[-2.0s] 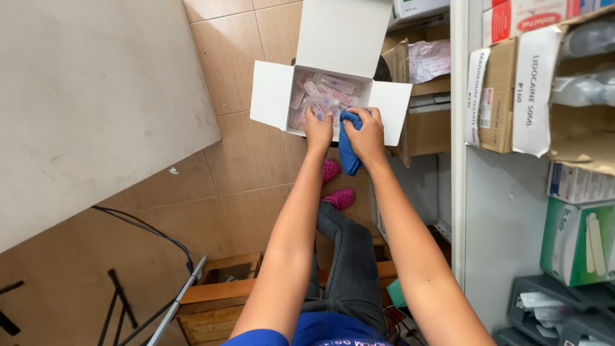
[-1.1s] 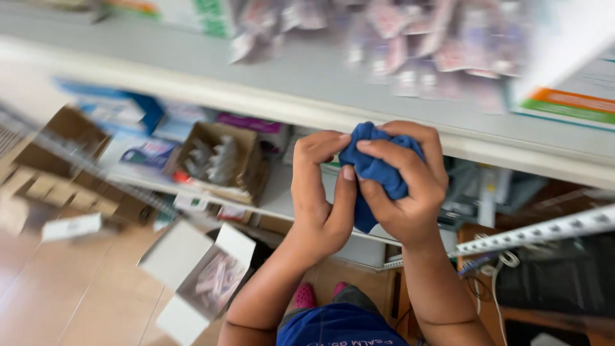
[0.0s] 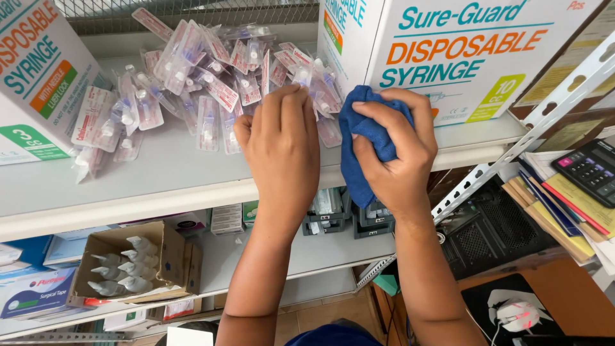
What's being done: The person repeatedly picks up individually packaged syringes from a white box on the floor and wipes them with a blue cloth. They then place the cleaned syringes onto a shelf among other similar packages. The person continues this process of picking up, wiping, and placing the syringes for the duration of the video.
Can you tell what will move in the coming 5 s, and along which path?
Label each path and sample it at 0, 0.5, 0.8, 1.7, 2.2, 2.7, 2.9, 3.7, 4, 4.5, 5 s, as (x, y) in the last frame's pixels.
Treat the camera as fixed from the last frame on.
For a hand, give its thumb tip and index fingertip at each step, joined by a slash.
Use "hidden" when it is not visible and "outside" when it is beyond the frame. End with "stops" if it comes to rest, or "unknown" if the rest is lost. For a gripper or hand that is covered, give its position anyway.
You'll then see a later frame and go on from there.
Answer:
blue cloth: (370, 140) (378, 159) (452, 135) (480, 196) (476, 214) (470, 206) (542, 210) (529, 229) (498, 220) (497, 220) (474, 193)
clear syringe packet: (307, 88) (364, 103) (400, 148) (441, 153) (462, 154) (435, 175) (454, 165) (451, 190) (451, 189) (447, 173) (429, 170)
left hand: (308, 102)/(306, 92) (350, 159)/(332, 170) (376, 189)/(347, 197) (399, 180)/(402, 182) (426, 179)/(428, 145) (425, 187)/(448, 160) (426, 181)/(443, 151) (410, 190)/(424, 186) (425, 199)/(440, 192) (409, 188)/(426, 168) (385, 186)/(402, 155)
right hand: (361, 137)/(359, 108) (353, 166)/(361, 142) (451, 120)/(455, 92) (492, 186)/(526, 159) (446, 211)/(469, 201) (460, 199)/(465, 172) (525, 191)/(548, 169) (517, 210)/(532, 190) (465, 207)/(491, 179) (467, 201)/(497, 184) (471, 165)/(487, 144)

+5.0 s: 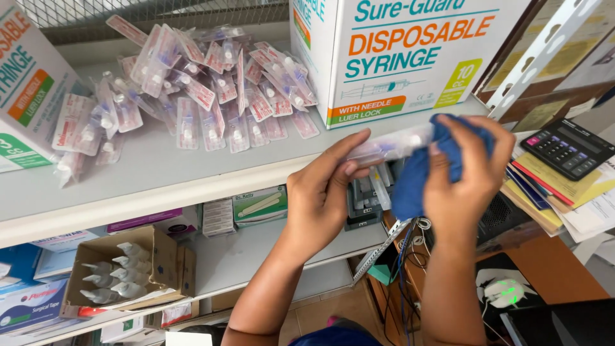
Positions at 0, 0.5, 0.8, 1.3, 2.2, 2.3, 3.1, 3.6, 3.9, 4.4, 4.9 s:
blue cloth: (434, 165) (433, 153) (308, 184) (212, 197) (145, 341) (152, 344) outside (140, 273) (218, 162) (229, 134) (202, 191)
clear syringe packet: (389, 146) (363, 150) (317, 127) (173, 206) outside outside hidden hidden hidden hidden hidden
clear syringe packet: (187, 123) (187, 123) (187, 123) (187, 123) (187, 123) (187, 123) (187, 123) (187, 123) (183, 119) (175, 111) (192, 119)
left hand: (352, 164)/(363, 133) (323, 166)/(333, 143) (278, 180)/(284, 159) (158, 258)/(150, 238) outside outside outside (87, 293)/(86, 274) (175, 173)/(151, 142) (173, 139)/(166, 122) (178, 172)/(167, 131)
right hand: (430, 141)/(442, 119) (420, 132)/(430, 113) (286, 182)/(281, 169) (202, 178)/(207, 144) (124, 335)/(108, 326) (132, 340)/(118, 332) outside (121, 283)/(113, 251) (209, 156)/(202, 127) (224, 127)/(209, 97) (195, 195)/(189, 166)

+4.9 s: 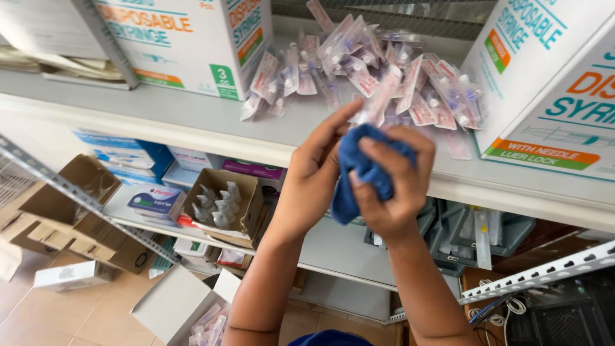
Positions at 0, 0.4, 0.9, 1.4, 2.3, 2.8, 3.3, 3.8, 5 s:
blue cloth: (365, 169) (393, 153) (343, 202) (345, 207) (364, 205) (385, 218) (326, 215) (351, 222) (210, 298)
clear syringe packet: (378, 101) (351, 181) (362, 148) (351, 161) (331, 184) (318, 191) (353, 169) (334, 176) (171, 293)
left hand: (350, 143)/(359, 104) (339, 200)/(352, 163) (316, 197)/(327, 167) (312, 208)/(311, 173) (307, 210)/(305, 186) (301, 215)/(299, 220) (294, 213)/(284, 183) (305, 207)/(302, 192) (165, 316)/(159, 314)
right hand: (355, 171)/(365, 142) (388, 138)/(393, 115) (331, 199)/(328, 184) (316, 210)/(324, 178) (332, 194)/(338, 192) (357, 205)/(364, 193) (299, 215)/(300, 202) (326, 226)/(341, 211) (193, 285)/(189, 277)

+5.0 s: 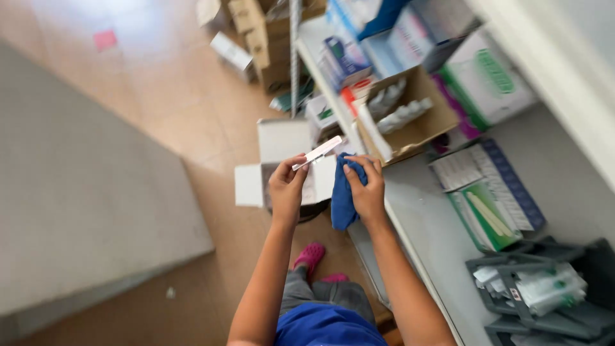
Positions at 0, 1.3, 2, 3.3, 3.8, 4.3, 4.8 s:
blue cloth: (346, 189) (405, 191) outside outside outside outside outside
left hand: (306, 167)/(303, 160) (393, 163)/(402, 145) outside outside outside outside outside
right hand: (344, 167)/(346, 159) (402, 168)/(413, 147) outside outside outside unknown

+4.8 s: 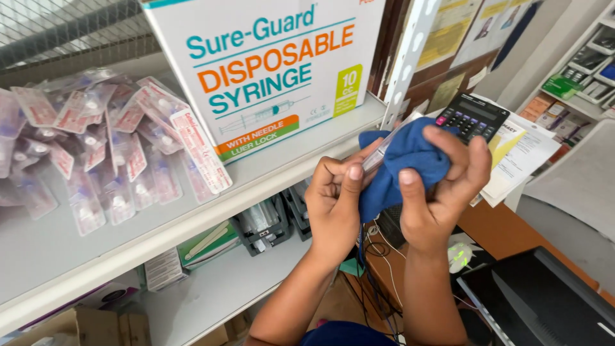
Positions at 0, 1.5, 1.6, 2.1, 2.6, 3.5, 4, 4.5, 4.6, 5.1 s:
blue cloth: (404, 165) (468, 180) (448, 202) (450, 186) (414, 202) (415, 187) (402, 198) (405, 209) (397, 209) (412, 188)
clear syringe packet: (379, 154) (413, 181) (409, 172) (410, 174) (430, 167) (389, 175) (400, 148) (406, 157) (409, 164) (396, 182)
left hand: (357, 164)/(360, 171) (374, 192)/(366, 198) (370, 186)/(362, 194) (366, 181)/(368, 188) (394, 191)/(406, 166) (396, 172)/(400, 158) (387, 169)/(386, 158) (386, 165)/(407, 154) (389, 167)/(398, 141) (387, 172)/(404, 147)
right hand: (403, 166)/(483, 135) (488, 142)/(502, 138) (462, 174)/(475, 171) (472, 151)/(481, 145) (395, 196)/(398, 187) (402, 175)/(418, 164) (391, 188)/(392, 181) (390, 210)/(398, 197) (381, 201)/(382, 197) (393, 181)/(396, 175)

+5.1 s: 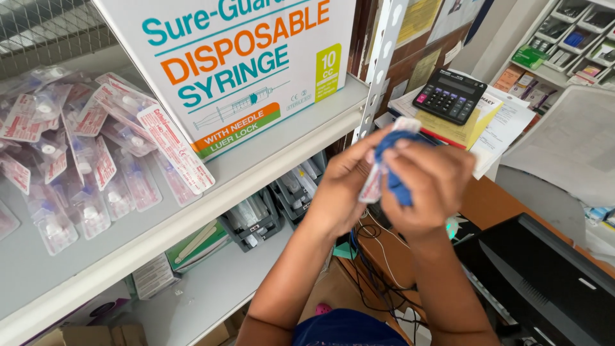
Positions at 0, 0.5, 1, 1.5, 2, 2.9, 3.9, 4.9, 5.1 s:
blue cloth: (402, 165) (400, 203) (388, 192) (430, 157) (367, 184) (311, 233) outside outside outside
clear syringe packet: (384, 161) (354, 150) (377, 143) (383, 164) (343, 157) (256, 192) outside hidden hidden
left hand: (374, 152)/(389, 125) (335, 138)/(357, 118) (352, 152)/(379, 127) (378, 171)/(399, 156) (343, 173)/(367, 141) (240, 220)/(277, 166) outside outside outside
right hand: (382, 160)/(384, 153) (396, 197)/(401, 187) (375, 176)/(369, 176) (417, 135)/(436, 128) (350, 189)/(363, 164) (297, 219)/(297, 199) outside outside outside

